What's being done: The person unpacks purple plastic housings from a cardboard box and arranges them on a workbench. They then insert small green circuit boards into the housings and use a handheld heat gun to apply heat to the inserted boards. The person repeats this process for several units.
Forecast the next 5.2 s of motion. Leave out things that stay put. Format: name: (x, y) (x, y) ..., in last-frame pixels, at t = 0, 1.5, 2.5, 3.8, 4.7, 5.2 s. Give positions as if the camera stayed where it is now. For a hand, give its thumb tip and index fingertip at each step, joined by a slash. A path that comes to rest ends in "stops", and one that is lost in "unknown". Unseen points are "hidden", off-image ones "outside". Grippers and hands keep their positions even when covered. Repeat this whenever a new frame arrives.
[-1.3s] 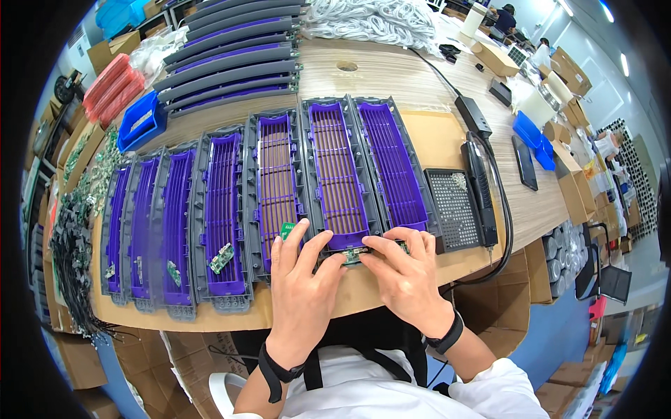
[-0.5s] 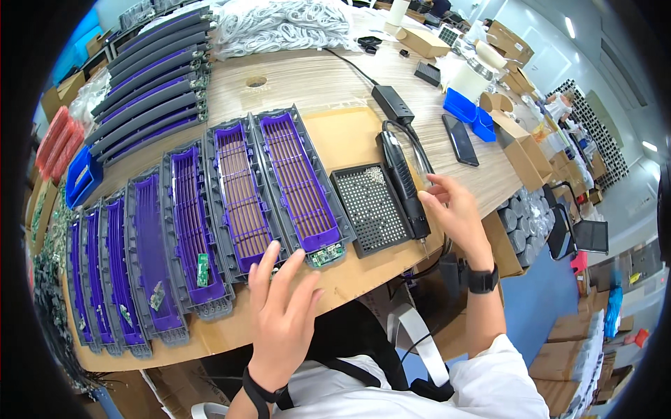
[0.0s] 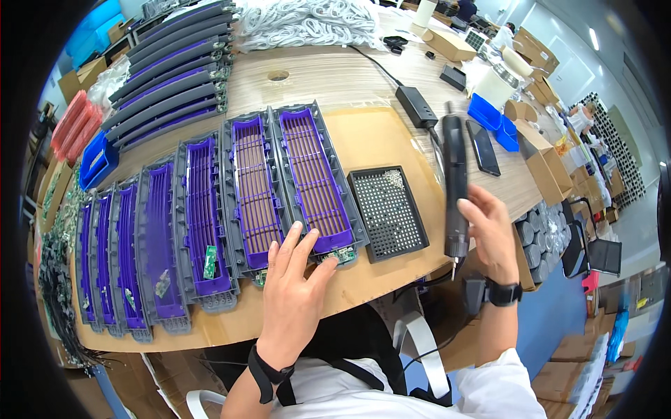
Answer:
black electric screwdriver: (455, 189) (516, 245) (507, 224) (498, 242) (450, 250) (447, 248)
left hand: (323, 273)/(330, 262) (329, 277)/(333, 265) (320, 279)/(332, 264) (321, 278)/(335, 265) (326, 278)/(339, 262) (337, 276)/(335, 262)
right hand: (458, 202)/(455, 184) (500, 267)/(527, 186) (468, 220)/(496, 173) (446, 242)/(494, 188) (385, 252)/(430, 200) (400, 252)/(457, 191)

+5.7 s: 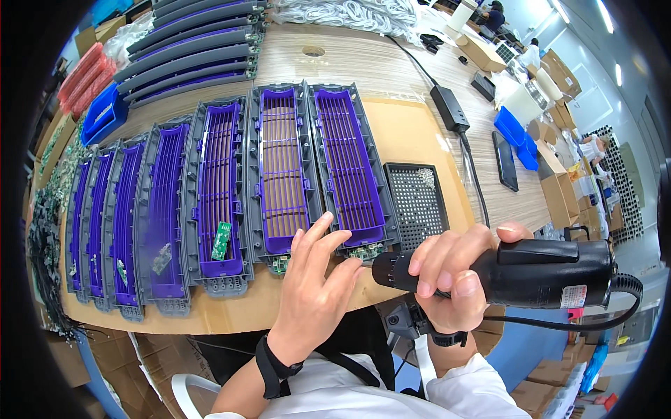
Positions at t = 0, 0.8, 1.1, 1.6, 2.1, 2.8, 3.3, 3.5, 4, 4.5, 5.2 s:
black electric screwdriver: (498, 272) (502, 260) (496, 258) (492, 248) (525, 238) (526, 228) (520, 256) (520, 244) (517, 242) (517, 242) (528, 256)
right hand: (457, 275)/(513, 212) (443, 250)/(495, 204) (440, 248)/(488, 199) (420, 255)/(462, 213) (479, 236)/(513, 179) (468, 222)/(499, 187) (468, 254)/(505, 207) (467, 238)/(502, 198) (459, 266)/(483, 212) (446, 261)/(478, 214) (503, 245)/(531, 201)

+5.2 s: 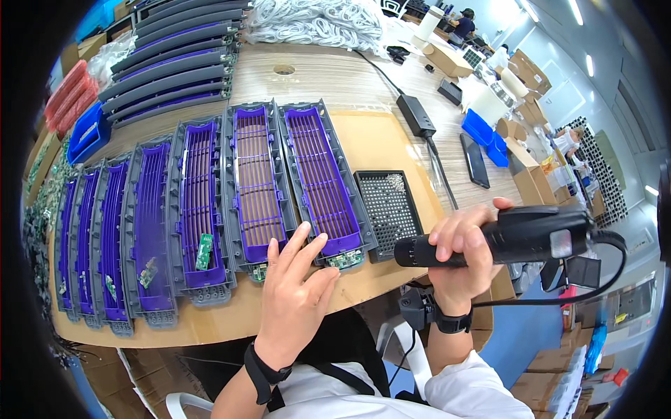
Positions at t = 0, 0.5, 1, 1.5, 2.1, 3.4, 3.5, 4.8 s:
black electric screwdriver: (497, 239) (453, 235) (437, 237) (411, 209) (511, 246) (512, 224) (511, 222) (511, 253)
left hand: (332, 278)/(333, 276) (330, 279)/(332, 276) (331, 279)/(331, 278) (331, 276)/(337, 265) (292, 289)/(291, 271) (262, 284)/(266, 280) stops
right hand: (469, 230)/(493, 187) (362, 240)/(405, 184) (344, 247)/(383, 202) (322, 260)/(336, 221) (494, 261)/(510, 183) (475, 213)/(494, 179) (474, 212)/(493, 178) (493, 250)/(513, 187)

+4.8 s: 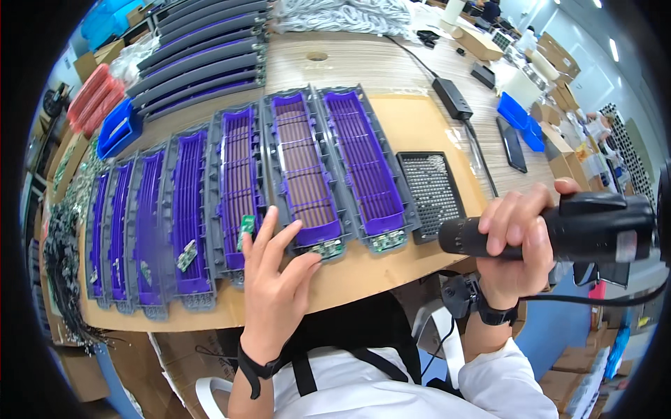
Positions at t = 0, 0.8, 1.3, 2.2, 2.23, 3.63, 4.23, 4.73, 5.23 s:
black electric screwdriver: (554, 230) (447, 219) (443, 219) (437, 227) (436, 227) (448, 231) (437, 221) (426, 211) (548, 200)
purple and grey housing: (304, 171) (293, 174) (292, 174) (291, 173) (290, 173) (292, 173) (291, 174) (295, 172) (308, 169)
right hand: (538, 225)/(554, 164) (362, 228)/(403, 161) (359, 228)/(401, 163) (368, 233)/(412, 152) (366, 235)/(410, 152) (347, 239)/(386, 180) (337, 238)/(368, 186) (328, 252)/(339, 195) (513, 188)/(533, 156)

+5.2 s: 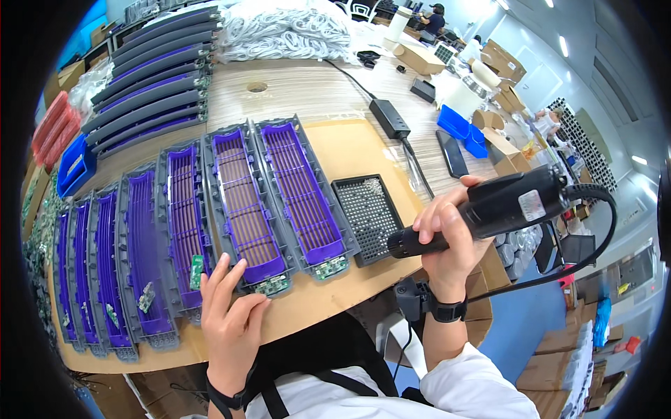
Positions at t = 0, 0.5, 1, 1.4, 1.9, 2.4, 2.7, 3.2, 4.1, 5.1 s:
black electric screwdriver: (482, 212) (477, 205) (470, 204) (478, 239) (314, 264) (289, 259) (293, 253) (282, 229) (465, 187) (413, 203)
purple and grey housing: (245, 207) (240, 208) (241, 209) (250, 208) (254, 204) (258, 200) (257, 200) (254, 200) (244, 204) (286, 185)
left hand: (262, 303)/(259, 301) (255, 306)/(254, 303) (257, 306)/(255, 304) (263, 303)/(264, 301) (268, 302)/(267, 301) (269, 305)/(271, 299) (266, 302)/(266, 300) (264, 304)/(267, 300) (262, 300)/(260, 286) (308, 291)/(310, 269)
right hand: (442, 206)/(464, 171) (434, 200)/(454, 172) (425, 201)/(446, 173) (447, 235)/(470, 178) (258, 264)/(289, 193) (244, 261)/(265, 200) (243, 261)/(264, 204) (233, 261)/(243, 222) (446, 171)/(447, 161) (385, 195)/(398, 175)

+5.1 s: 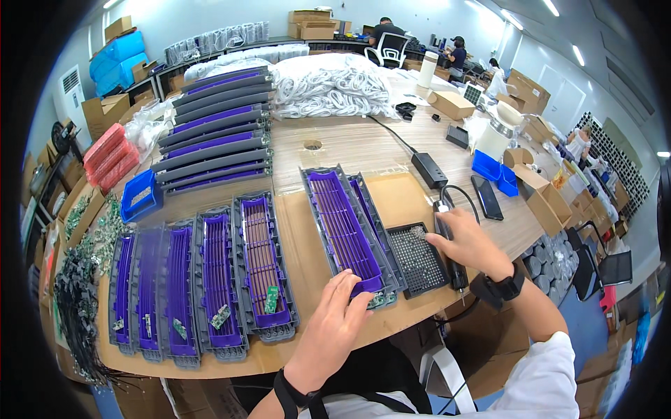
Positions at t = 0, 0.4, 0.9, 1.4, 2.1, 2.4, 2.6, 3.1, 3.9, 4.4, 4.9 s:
purple and grey housing: (345, 233) (364, 235) (350, 235) (344, 228) (295, 224) (214, 110) (197, 106) (219, 111) (203, 122) stops
purple and grey housing: (262, 264) (262, 264) (262, 264) (262, 264) (262, 264) (262, 264) (262, 264) (262, 264) (262, 264) (266, 255) (313, 255)
purple and grey housing: (220, 282) (220, 282) (220, 282) (220, 282) (220, 282) (220, 282) (220, 282) (220, 282) (220, 282) (224, 283) (269, 273)
purple and grey housing: (181, 291) (181, 291) (181, 291) (181, 291) (181, 291) (181, 291) (181, 291) (181, 291) (181, 291) (186, 292) (228, 281)
purple and grey housing: (150, 292) (150, 292) (150, 292) (150, 292) (150, 292) (150, 292) (150, 292) (150, 292) (150, 292) (151, 291) (186, 284)
purple and grey housing: (123, 290) (123, 290) (123, 290) (123, 290) (123, 290) (123, 290) (123, 290) (123, 290) (123, 290) (125, 283) (153, 276)
left hand: (365, 316)/(368, 296) (373, 315)/(378, 297) (370, 321)/(371, 301) (325, 324)/(299, 282) (253, 193)/(265, 195) (175, 110)/(188, 118) (170, 107)/(177, 113) (188, 109)/(192, 118) (44, 295)/(45, 257) (169, 362)/(147, 321) (205, 353)/(181, 314)
right hand: (427, 239)/(438, 221) (361, 230)/(385, 223) (352, 240)/(367, 220) (346, 233)/(350, 212) (341, 228)/(329, 178) (434, 196)/(425, 158) (416, 264)/(409, 213) (394, 285)/(394, 228) (283, 343)/(263, 304) (260, 354)/(240, 321) (307, 340)/(295, 310)

